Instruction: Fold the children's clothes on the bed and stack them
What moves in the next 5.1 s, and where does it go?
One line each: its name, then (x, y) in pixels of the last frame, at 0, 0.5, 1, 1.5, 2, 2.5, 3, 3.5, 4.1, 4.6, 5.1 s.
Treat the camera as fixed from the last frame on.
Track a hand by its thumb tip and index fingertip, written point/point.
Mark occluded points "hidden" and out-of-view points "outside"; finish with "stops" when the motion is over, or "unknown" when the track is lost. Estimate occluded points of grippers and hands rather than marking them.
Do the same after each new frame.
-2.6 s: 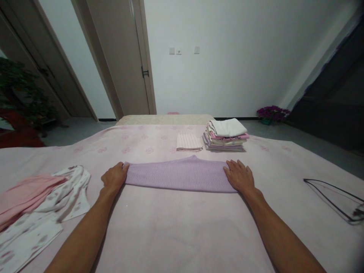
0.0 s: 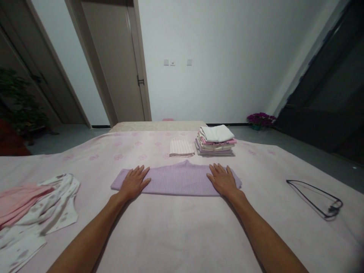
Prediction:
lilac ribbed children's pants: (179, 180) (180, 184) (182, 183) (179, 180) (178, 181) (178, 180) (179, 180) (199, 180) (197, 178) (205, 180) (205, 178)
left hand: (149, 179)/(148, 169) (194, 176)/(193, 165) (189, 171)/(188, 162) (159, 174)/(158, 165) (124, 170)/(118, 170) (125, 174)/(118, 181) (136, 159)/(134, 165) (199, 172)/(198, 178) (183, 189)/(184, 182) (178, 193)/(185, 187) (177, 191)/(182, 184)
right hand: (208, 175)/(210, 167) (211, 175)/(213, 167) (218, 174)/(219, 167) (218, 174)/(219, 167) (218, 174)/(220, 167) (219, 174)/(220, 168) (214, 173)/(210, 169) (202, 170)/(193, 174) (215, 172)/(210, 168) (228, 177)/(222, 169) (227, 174)/(222, 165)

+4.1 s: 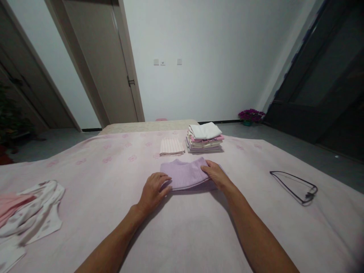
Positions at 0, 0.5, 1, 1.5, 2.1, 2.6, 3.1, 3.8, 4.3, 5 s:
lilac ribbed children's pants: (184, 174) (192, 176) (192, 174) (193, 176) (193, 176) (193, 177) (170, 179) (163, 182) stops
left hand: (170, 186)/(172, 180) (165, 190)/(173, 184) (165, 189)/(170, 181) (167, 190)/(173, 188) (167, 193)/(172, 190) (173, 173)/(166, 169) (149, 174)/(146, 168) (143, 198)/(144, 197) (142, 201)/(144, 198) (138, 198)/(141, 197)
right hand: (201, 167)/(197, 165) (214, 172)/(209, 165) (214, 169)/(209, 161) (217, 173)/(213, 167) (217, 174)/(215, 166) (214, 170)/(221, 168) (190, 174)/(194, 171) (183, 190)/(182, 192) (189, 194)/(183, 192) (190, 180)/(180, 176)

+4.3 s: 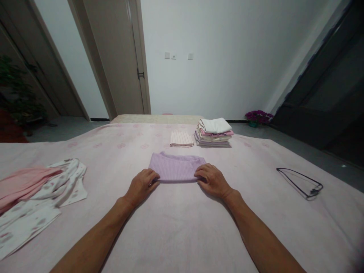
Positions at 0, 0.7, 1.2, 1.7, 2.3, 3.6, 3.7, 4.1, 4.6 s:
left hand: (158, 182)/(159, 180) (155, 179)/(157, 178) (151, 182)/(155, 181) (164, 165)/(167, 160) (161, 169)/(161, 161) (150, 177)/(152, 168) (148, 176)/(151, 166) (144, 177)/(150, 165) (145, 178)/(151, 175)
right hand: (200, 180)/(195, 177) (203, 167)/(194, 163) (204, 175)/(196, 172) (188, 166)/(185, 158) (185, 169)/(187, 160) stops

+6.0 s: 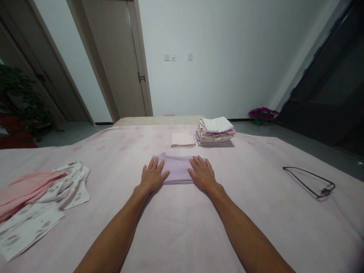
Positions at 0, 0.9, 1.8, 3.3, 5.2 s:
lilac ribbed children's pants: (178, 170) (176, 167) (190, 163) (194, 163) (182, 133)
right hand: (190, 169)/(190, 161) (174, 182)/(174, 168) (189, 162)/(187, 154) (202, 165)/(205, 165) (191, 132)/(192, 128)

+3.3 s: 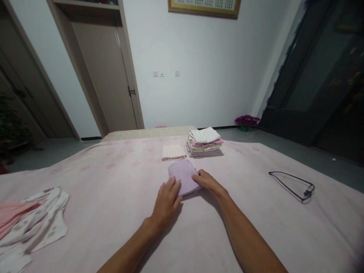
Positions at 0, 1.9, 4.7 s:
lilac ribbed children's pants: (184, 177) (171, 145) (170, 148)
salmon pink children's pants: (11, 216) (11, 216) (71, 195)
left hand: (178, 195)/(179, 181) (146, 186)/(148, 179) (92, 175)/(93, 173)
right hand: (193, 177)/(196, 178) (180, 143)/(182, 139) (179, 190)/(176, 183)

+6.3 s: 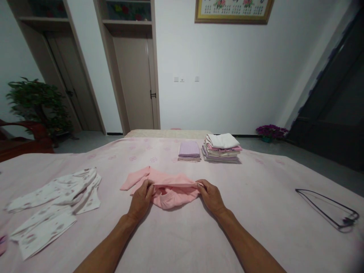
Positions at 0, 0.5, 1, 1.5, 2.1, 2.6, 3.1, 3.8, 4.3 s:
salmon pink children's pants: (168, 189) (167, 186) (167, 188) (183, 189) (182, 190) (185, 188) (189, 189) (188, 189) (194, 200)
left hand: (153, 186)/(154, 187) (154, 186)/(157, 188) (151, 184)/(154, 184) (159, 188)/(162, 190) (149, 188)/(150, 178) (141, 178)/(142, 181) (132, 178)/(131, 176) (131, 179)/(132, 178) (141, 190)/(143, 183)
right hand: (199, 184)/(195, 185) (171, 210)/(163, 203) (184, 201)/(179, 199) (226, 176)/(222, 177) (207, 183)/(205, 182) (221, 177)/(220, 174) (227, 173)/(223, 175) (225, 176)/(223, 177) (227, 182)/(223, 177)

